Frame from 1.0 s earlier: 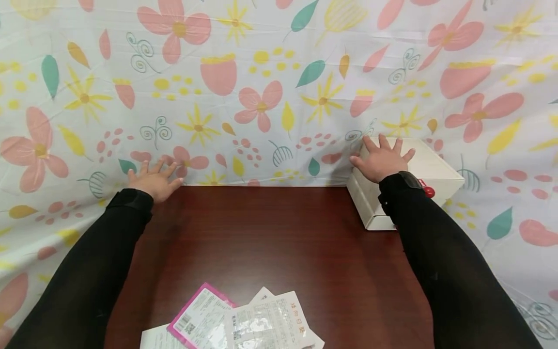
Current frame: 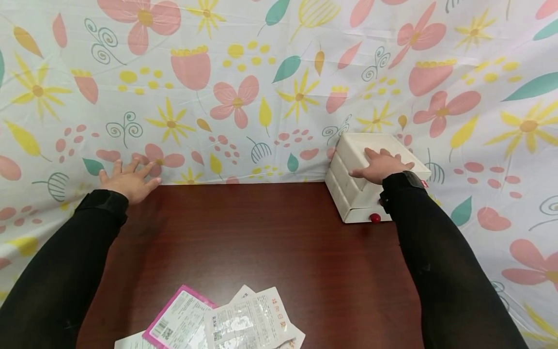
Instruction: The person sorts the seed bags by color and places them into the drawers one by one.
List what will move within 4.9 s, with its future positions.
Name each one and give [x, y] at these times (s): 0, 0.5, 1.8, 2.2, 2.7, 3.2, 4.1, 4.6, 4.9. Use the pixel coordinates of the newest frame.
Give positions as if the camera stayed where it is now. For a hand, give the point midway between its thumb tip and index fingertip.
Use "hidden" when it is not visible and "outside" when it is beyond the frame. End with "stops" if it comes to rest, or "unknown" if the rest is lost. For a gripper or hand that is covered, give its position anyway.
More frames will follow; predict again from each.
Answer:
cream three-drawer cabinet: [368, 182] [368, 182] [358, 182] [348, 183] [332, 182] [312, 181] [275, 181] [259, 182] [253, 182]
right hand: [367, 159] [372, 167] [366, 169] [354, 170] [337, 171] [314, 170] [266, 172] [244, 174] [236, 173]

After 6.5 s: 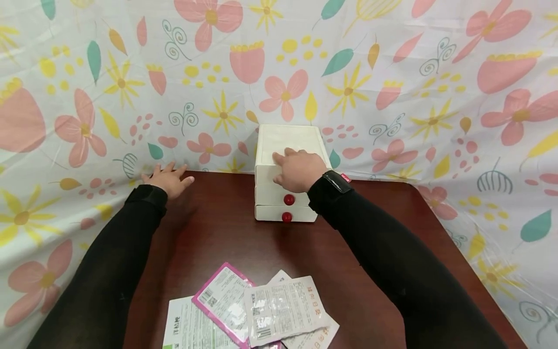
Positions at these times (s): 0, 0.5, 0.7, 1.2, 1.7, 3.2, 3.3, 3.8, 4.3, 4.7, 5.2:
left hand: [198, 172] [200, 169] [200, 168] [204, 168] [222, 158] [275, 160] stops
right hand: [282, 167] [314, 149] [332, 144] [353, 151] [352, 162] [335, 200] [329, 203] [307, 185] [293, 177] [294, 178] [294, 182]

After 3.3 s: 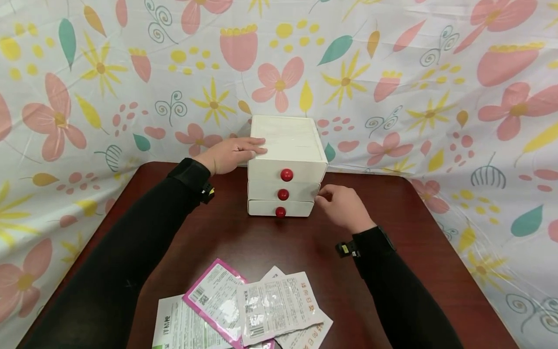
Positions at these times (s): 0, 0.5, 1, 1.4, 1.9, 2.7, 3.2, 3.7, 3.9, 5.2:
cream drawer with red knob: [286, 173] [286, 173] [285, 174] [285, 174] [285, 176] [287, 181] [287, 184] stops
right hand: [325, 199] [303, 181] [288, 172] [289, 174] [289, 178] [290, 190] [289, 197] [289, 200] [291, 203] [307, 221]

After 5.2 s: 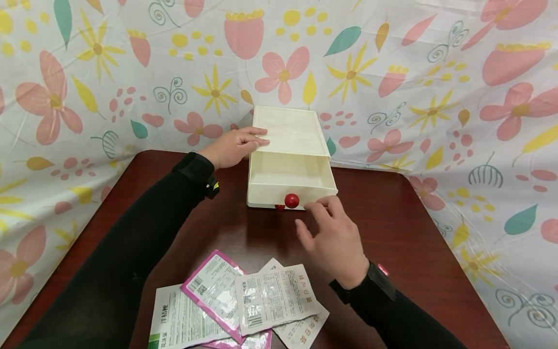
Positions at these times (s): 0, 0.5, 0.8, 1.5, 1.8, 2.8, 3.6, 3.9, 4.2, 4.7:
left hand: [271, 143] [272, 144] [271, 141] [226, 170] [218, 193] [239, 296] [253, 309] [253, 312] [257, 313] [263, 315]
right hand: [311, 216] [346, 231] [355, 237] [365, 236] [362, 239] [340, 270] [318, 289] [316, 291] [316, 292] [311, 290]

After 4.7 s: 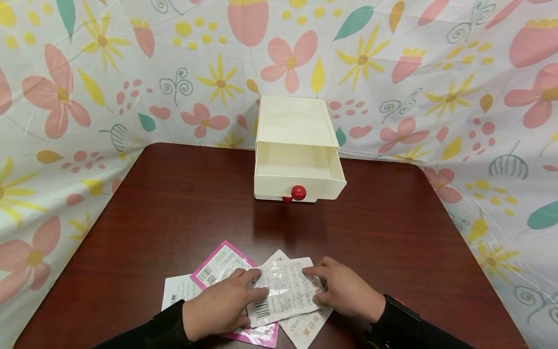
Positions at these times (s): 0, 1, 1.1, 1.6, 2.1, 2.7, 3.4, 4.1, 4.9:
white seed packet with colorful front: [282, 292] [281, 283] [281, 281] [282, 277] [282, 276] [287, 270] [297, 255] [312, 246] [355, 219]
left hand: [270, 309] [276, 296] [277, 294] [279, 292] [278, 292] [272, 285] [258, 276] [249, 245] [230, 199]
right hand: [318, 284] [302, 281] [302, 280] [303, 276] [303, 276] [318, 269] [341, 253] [363, 245] [403, 231]

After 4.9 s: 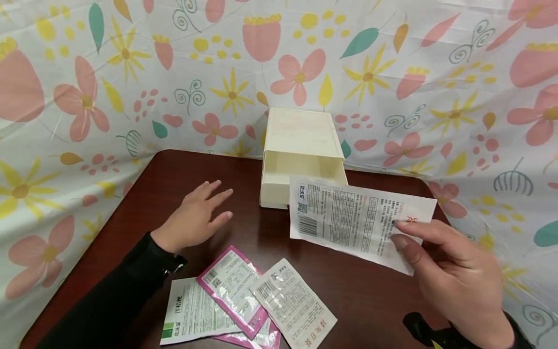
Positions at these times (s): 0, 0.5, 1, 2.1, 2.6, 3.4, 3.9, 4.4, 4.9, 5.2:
white seed packet with colorful front: [359, 223] [364, 206] [334, 197] [301, 193] [301, 189] [302, 176] [299, 169] stops
right hand: [405, 236] [420, 230] [384, 232] [324, 216] [318, 206] [315, 193] [309, 189] [310, 189] [319, 193] [332, 197]

